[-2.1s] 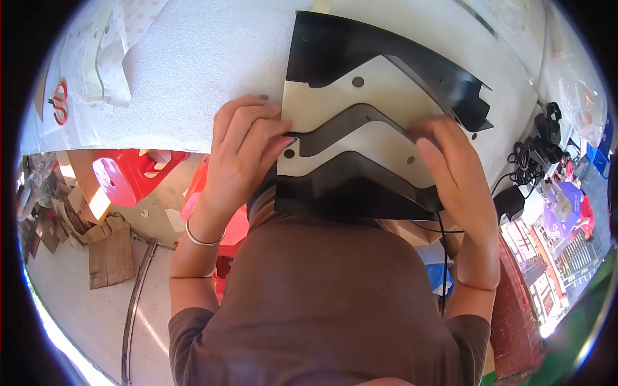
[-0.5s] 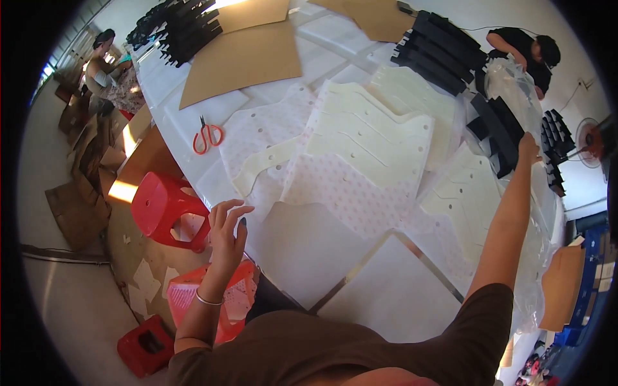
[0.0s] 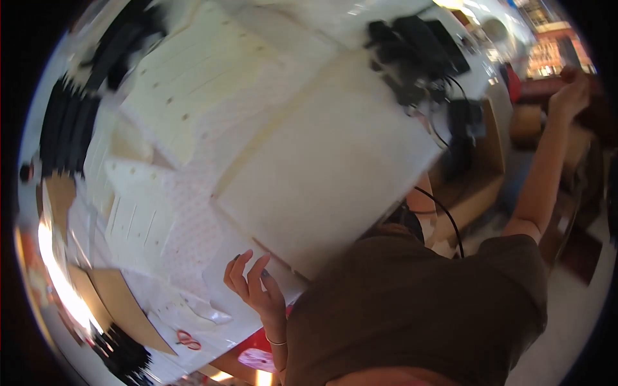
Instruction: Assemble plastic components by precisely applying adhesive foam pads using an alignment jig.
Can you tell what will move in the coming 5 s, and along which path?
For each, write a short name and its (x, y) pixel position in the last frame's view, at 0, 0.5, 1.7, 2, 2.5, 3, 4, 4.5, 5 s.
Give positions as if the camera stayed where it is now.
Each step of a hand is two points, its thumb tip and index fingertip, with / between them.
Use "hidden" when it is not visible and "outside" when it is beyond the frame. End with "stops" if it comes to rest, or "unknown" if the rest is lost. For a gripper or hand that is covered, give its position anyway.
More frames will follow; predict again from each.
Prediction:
black molded plastic panel: hidden (457, 145) (554, 154) (393, 160) (349, 218) stops
white chevron foam pad: (208, 108) (208, 108) (208, 108) (208, 108) (208, 108) (213, 90) (332, 175) (257, 284) (271, 224)
left hand: (260, 274)/(264, 257) (395, 202)/(405, 171) (432, 215)/(448, 180) (438, 254)/(340, 208) (253, 264)/(239, 248) (216, 185)/(209, 169) (360, 181)/(345, 158) (305, 254)/(280, 229) (339, 211)/(330, 188)
right hand: (579, 74)/(566, 64) (446, 167)/(445, 168) (571, 208)/(571, 192) (479, 224)/(467, 192) (238, 160)/(237, 151) (193, 152)/(189, 140) (302, 326)/(299, 264) (379, 182)/(369, 179) (382, 169)/(383, 161)

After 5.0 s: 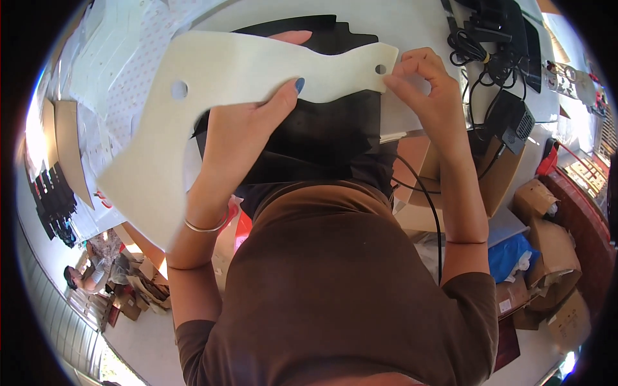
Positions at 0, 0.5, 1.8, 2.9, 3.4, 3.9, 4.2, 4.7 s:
white chevron foam pad: (208, 69) (236, 109) (231, 124) (219, 119) (243, 111) (255, 108) (278, 92) (272, 97)
left hand: (295, 87)/(303, 55) (304, 102)/(315, 76) (290, 106)/(298, 73) (284, 105)/(293, 73) (301, 99)/(315, 66) (301, 96)/(315, 57) (289, 104)/(289, 53) (220, 145)/(192, 107)
right hand: (386, 84)/(393, 79) (381, 91)/(391, 89) (381, 95)/(390, 91) (383, 92)/(392, 89) (381, 93)/(392, 88) (382, 62)/(394, 60) (389, 78)/(385, 74) (388, 85)/(381, 76)

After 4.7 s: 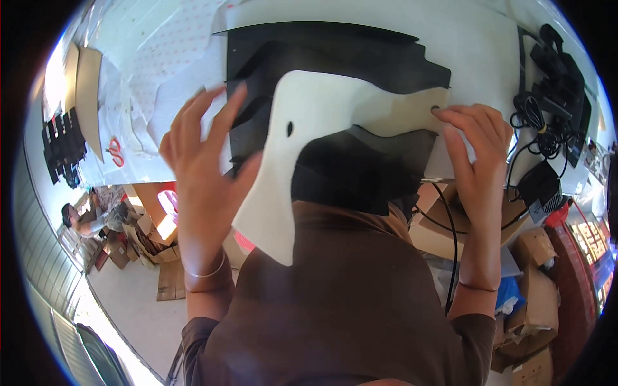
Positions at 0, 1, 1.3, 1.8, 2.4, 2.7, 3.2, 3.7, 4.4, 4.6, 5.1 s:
black molded plastic panel: (336, 135) (336, 135) (336, 135) (317, 117) (323, 115) (326, 117) (334, 115) (339, 116) (343, 111) (358, 107) (365, 77)
white chevron foam pad: (319, 104) (324, 63) (317, 73) (318, 69) (324, 66) (325, 66) (329, 74) (333, 74) (346, 71) (355, 70) (335, 52)
left hand: (252, 152)/(226, 102) (212, 75)/(199, 79) (217, 89)/(211, 96) (224, 97)/(219, 109) (239, 94)/(227, 103) (242, 91)/(226, 98) (238, 122)/(238, 105) (256, 140)/(244, 115) (257, 139)/(236, 96) (250, 132)/(233, 114) (327, 113)/(331, 102)
right hand: (447, 130)/(443, 119) (400, 97)/(386, 72) (395, 103)/(379, 81) (324, 87)/(278, 81) (312, 77)/(276, 73) (307, 74)/(273, 69) (335, 152)/(350, 101) (298, 136)/(317, 99) (278, 116)/(293, 69) (395, 129)/(402, 109) (473, 49)/(454, 26)

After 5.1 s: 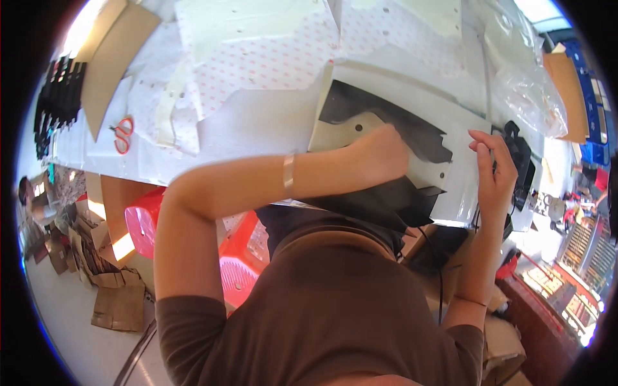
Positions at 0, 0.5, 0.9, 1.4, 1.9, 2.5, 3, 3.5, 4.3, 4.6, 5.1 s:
black molded plastic panel: (381, 150) (359, 156) (351, 170) stops
white chevron foam pad: (369, 125) (373, 201) (387, 206) stops
wide white chevron foam pad: (256, 31) (256, 31) (256, 31) (262, 26) (270, 20) (524, 15) (359, 111) (351, 153) (348, 182) stops
left hand: (377, 168)/(382, 162) (362, 154)/(363, 193) (207, 76)/(206, 78) (221, 97)/(219, 83) (221, 91)/(220, 70) (243, 42)/(241, 30) (394, 149)/(395, 140) (380, 175)/(386, 161) (361, 186)/(366, 175) (367, 186)/(370, 176) (374, 187)/(372, 177)
right hand: (478, 147)/(473, 137) (500, 115)/(490, 103) (289, 50)/(289, 47) (206, 66)/(211, 51) (207, 55)/(213, 45) unknown

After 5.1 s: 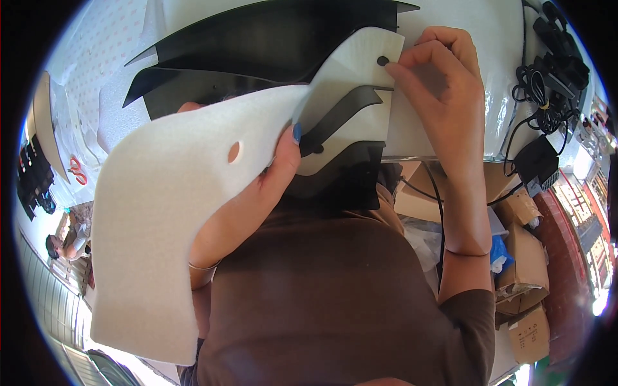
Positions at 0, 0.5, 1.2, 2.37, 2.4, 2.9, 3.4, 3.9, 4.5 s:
wide white chevron foam pad: (222, 150) (226, 149) (234, 144) (242, 133) (243, 133) (280, 117) (215, 120) (183, 94) (203, 82)
left hand: (283, 131)/(282, 111) (288, 135)/(285, 120) (288, 130)/(285, 106) (285, 129)/(272, 97) (285, 129)/(272, 97) (291, 127)/(262, 93) (172, 265)/(141, 188) (124, 129)/(119, 128) (148, 108)/(147, 110)
right hand: (396, 71)/(408, 65) (404, 64)/(422, 58) (400, 40)/(418, 33) (405, 126)/(400, 87) (403, 128)/(399, 88) (386, 88)/(371, 62) (341, 135)/(316, 113) (271, 117)/(228, 102) (253, 111)/(223, 92)

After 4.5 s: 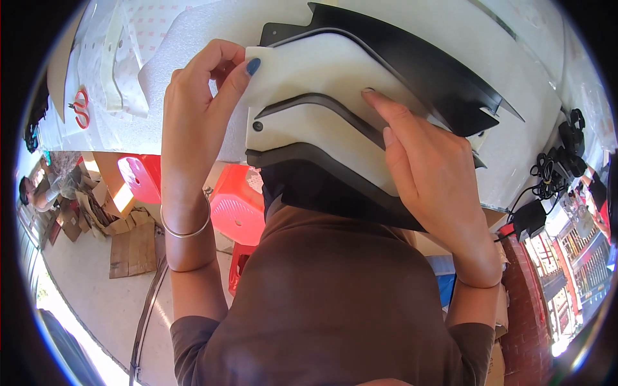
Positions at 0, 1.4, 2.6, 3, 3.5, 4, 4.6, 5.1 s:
black molded plastic panel: (362, 116) (366, 118) (381, 119) (378, 117) (392, 120) (385, 108) (384, 109) (381, 105)
white chevron foam pad: (333, 135) (316, 130) (320, 139) (322, 133) (356, 136) (320, 119) (311, 115) (307, 113)
wide white chevron foam pad: (352, 77) (338, 70) (293, 67) (331, 64) (356, 78) (318, 68) (314, 70) (310, 68)
left hand: (249, 64)/(239, 66) (256, 113)/(286, 93) (274, 113)/(242, 99) (276, 112)/(271, 75) (274, 113)/(266, 59) (278, 94)/(270, 48) (252, 102)/(262, 71) (248, 125)/(258, 95)
right hand: (395, 133)/(372, 100) (330, 138)/(356, 75) (291, 143)/(277, 102) (296, 129)/(300, 73) (415, 164)/(432, 128) (306, 111)/(342, 55) (297, 107)/(337, 47) (300, 104)/(336, 46)

